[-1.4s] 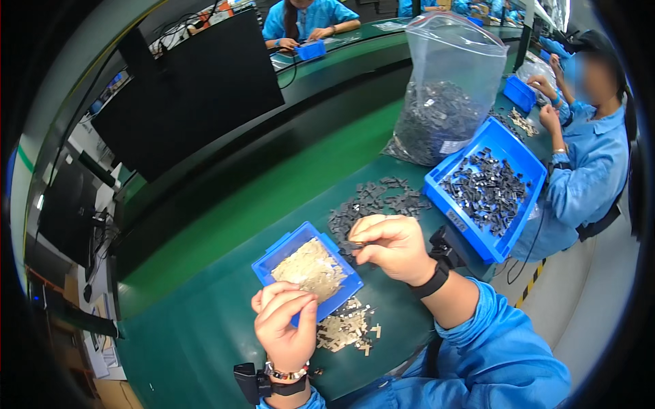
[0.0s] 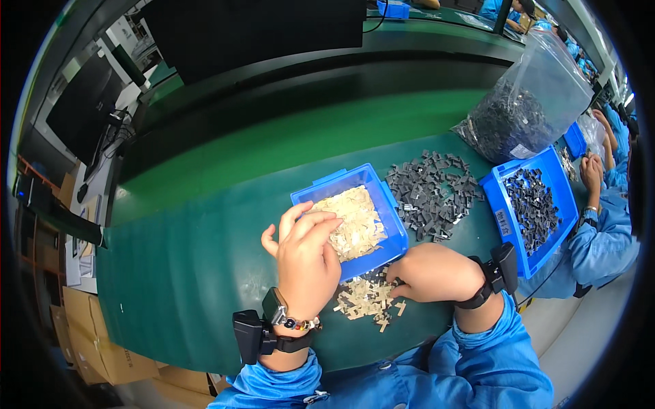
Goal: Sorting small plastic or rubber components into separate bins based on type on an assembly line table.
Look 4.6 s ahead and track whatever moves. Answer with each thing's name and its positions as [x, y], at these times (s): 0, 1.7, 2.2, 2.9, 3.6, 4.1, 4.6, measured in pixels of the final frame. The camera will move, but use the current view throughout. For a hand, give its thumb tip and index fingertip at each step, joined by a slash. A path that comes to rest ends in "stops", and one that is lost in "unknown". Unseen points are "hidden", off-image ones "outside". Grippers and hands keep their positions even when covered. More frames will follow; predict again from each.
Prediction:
small T-shaped adhesive pad: hidden [373, 258] [368, 251] [364, 249] [368, 250] [362, 251] [357, 252]
left hand: [320, 240]/[338, 226] [367, 269]/[368, 270] [362, 258]/[368, 262] [353, 250]/[355, 255] [361, 253]/[365, 252] [345, 244]/[350, 245] [351, 253]/[352, 260]
right hand: [395, 295]/[394, 281] [386, 270]/[385, 265] [379, 260]/[372, 253] [379, 250]/[376, 244] [378, 256]/[377, 254] [388, 247]/[386, 245] [382, 260]/[372, 256]

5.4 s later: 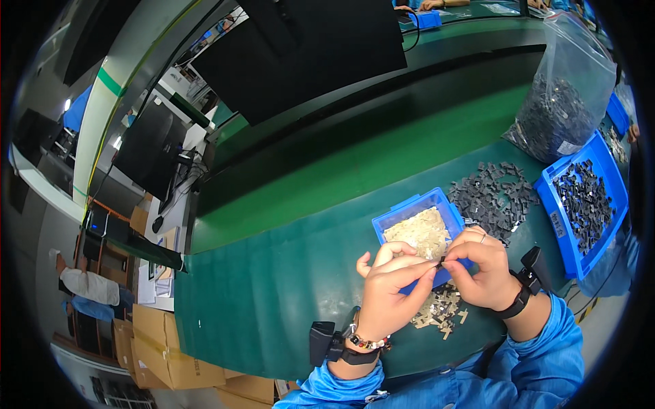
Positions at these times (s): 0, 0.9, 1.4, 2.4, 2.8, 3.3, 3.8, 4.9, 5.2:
small black plastic part: hidden hidden hidden [441, 262] [439, 262] [443, 265] [438, 270] [578, 168] hidden
left hand: [431, 275]/[436, 266] [408, 257]/[409, 251] [419, 264]/[419, 249] [423, 269]/[428, 268] [423, 269]/[427, 268] [425, 272]/[430, 271] [420, 272]/[424, 272] [414, 267]/[415, 263] [399, 255]/[404, 240]
right hand: [444, 265]/[448, 263] [497, 211]/[494, 189] [469, 234]/[479, 190] [448, 265]/[444, 263] [448, 266]/[444, 264] [448, 272]/[450, 268] [446, 279]/[443, 269] [578, 170]/[580, 189] [500, 259]/[495, 275]

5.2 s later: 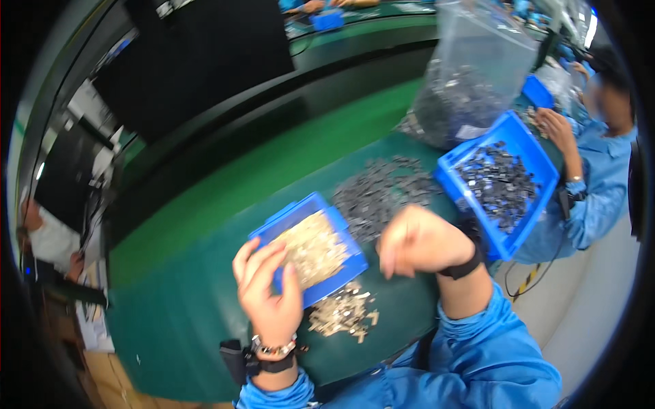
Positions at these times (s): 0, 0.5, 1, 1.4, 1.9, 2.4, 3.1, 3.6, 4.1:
left hand: [285, 267]/[285, 252] [272, 273]/[283, 249] [277, 271]/[289, 249] [310, 280]/[317, 265] [319, 279]/[324, 275] [290, 275]/[295, 265] [272, 259]/[268, 253] [290, 269]/[291, 261] [294, 269]/[287, 262]
right hand: [386, 263]/[389, 277] [367, 311]/[367, 301] [363, 314]/[364, 312] [341, 269]/[332, 261] [332, 278]/[322, 265] [310, 276]/[309, 267] [307, 262]/[317, 258] [308, 273]/[305, 265] [313, 274]/[314, 267]

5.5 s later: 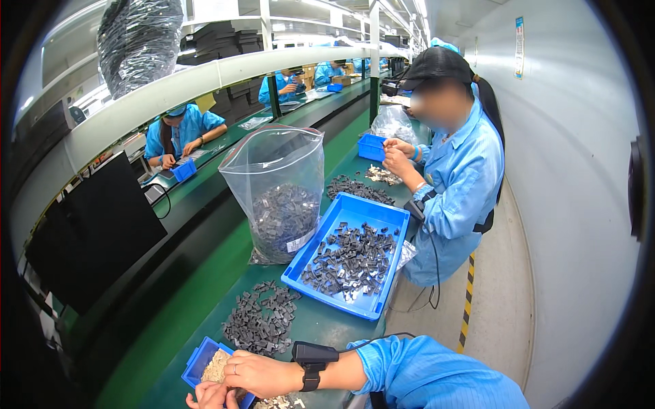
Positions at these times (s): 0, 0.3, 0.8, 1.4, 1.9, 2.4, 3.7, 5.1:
left hand: [231, 392]/[228, 385] [231, 392]/[229, 386] [229, 392]/[222, 385] [227, 392]/[226, 388] [239, 392]/[238, 390] [241, 393]/[240, 394] [234, 394]/[242, 398] [230, 387]/[231, 385]
right hand: [238, 390]/[232, 386] [239, 392]/[236, 387] [239, 389]/[232, 387] [246, 388]/[237, 386] [249, 386]/[242, 385] [250, 388]/[244, 387] [248, 386]/[237, 385] [291, 299]/[272, 285]

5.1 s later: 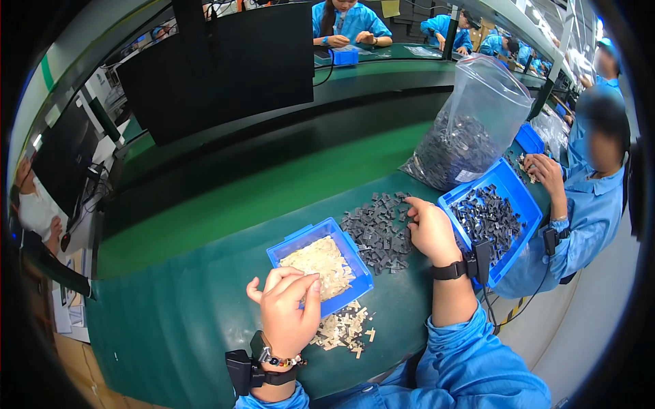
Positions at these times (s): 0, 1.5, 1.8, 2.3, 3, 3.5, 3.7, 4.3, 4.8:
small black plastic part: hidden [339, 287] [339, 290] [335, 288] [335, 291] [336, 297] [336, 297] [327, 301] [340, 305]
left hand: [316, 284]/[318, 283] [324, 293]/[325, 297] [324, 295]/[327, 299] [322, 294]/[326, 297] [324, 295]/[327, 298] [326, 298]/[325, 307] [325, 300]/[324, 312] [318, 299]/[317, 310] [328, 304]/[313, 325]
right hand: [416, 225]/[408, 201] [353, 289]/[350, 286] [345, 294]/[346, 293] [342, 294]/[342, 291] [342, 296]/[342, 293] [347, 295]/[343, 295] [349, 297]/[343, 293] [346, 307]/[323, 289] [357, 307]/[344, 295]

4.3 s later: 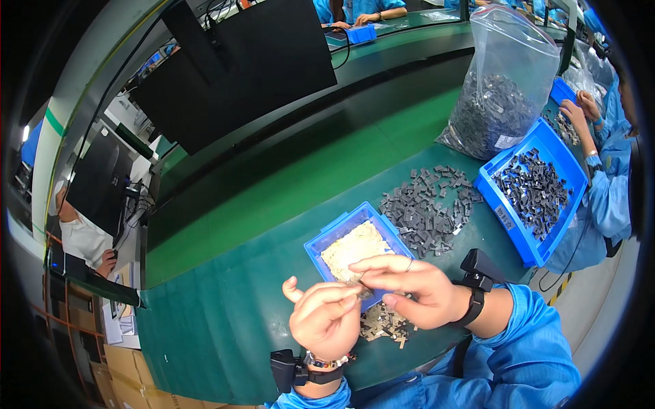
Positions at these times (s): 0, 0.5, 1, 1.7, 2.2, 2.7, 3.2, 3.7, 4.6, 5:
small black plastic part: [364, 292] [377, 297] [389, 302] hidden hidden hidden hidden hidden hidden hidden
left hand: [357, 291]/[355, 303] [366, 295]/[350, 318] [377, 300]/[360, 322] [367, 289]/[352, 300] [444, 321]/[442, 318] [465, 338]/[459, 337] [455, 342]/[459, 334] [328, 263]/[313, 246] [338, 267]/[329, 246] [335, 264]/[327, 246]
right hand: [386, 298]/[358, 281] [395, 298]/[380, 287] [388, 312]/[383, 297] [490, 198]/[472, 223] [507, 146]/[518, 182] [514, 147]/[518, 184] [506, 148]/[505, 188] [423, 318]/[415, 304] [409, 325]/[401, 316] [404, 324]/[403, 320]

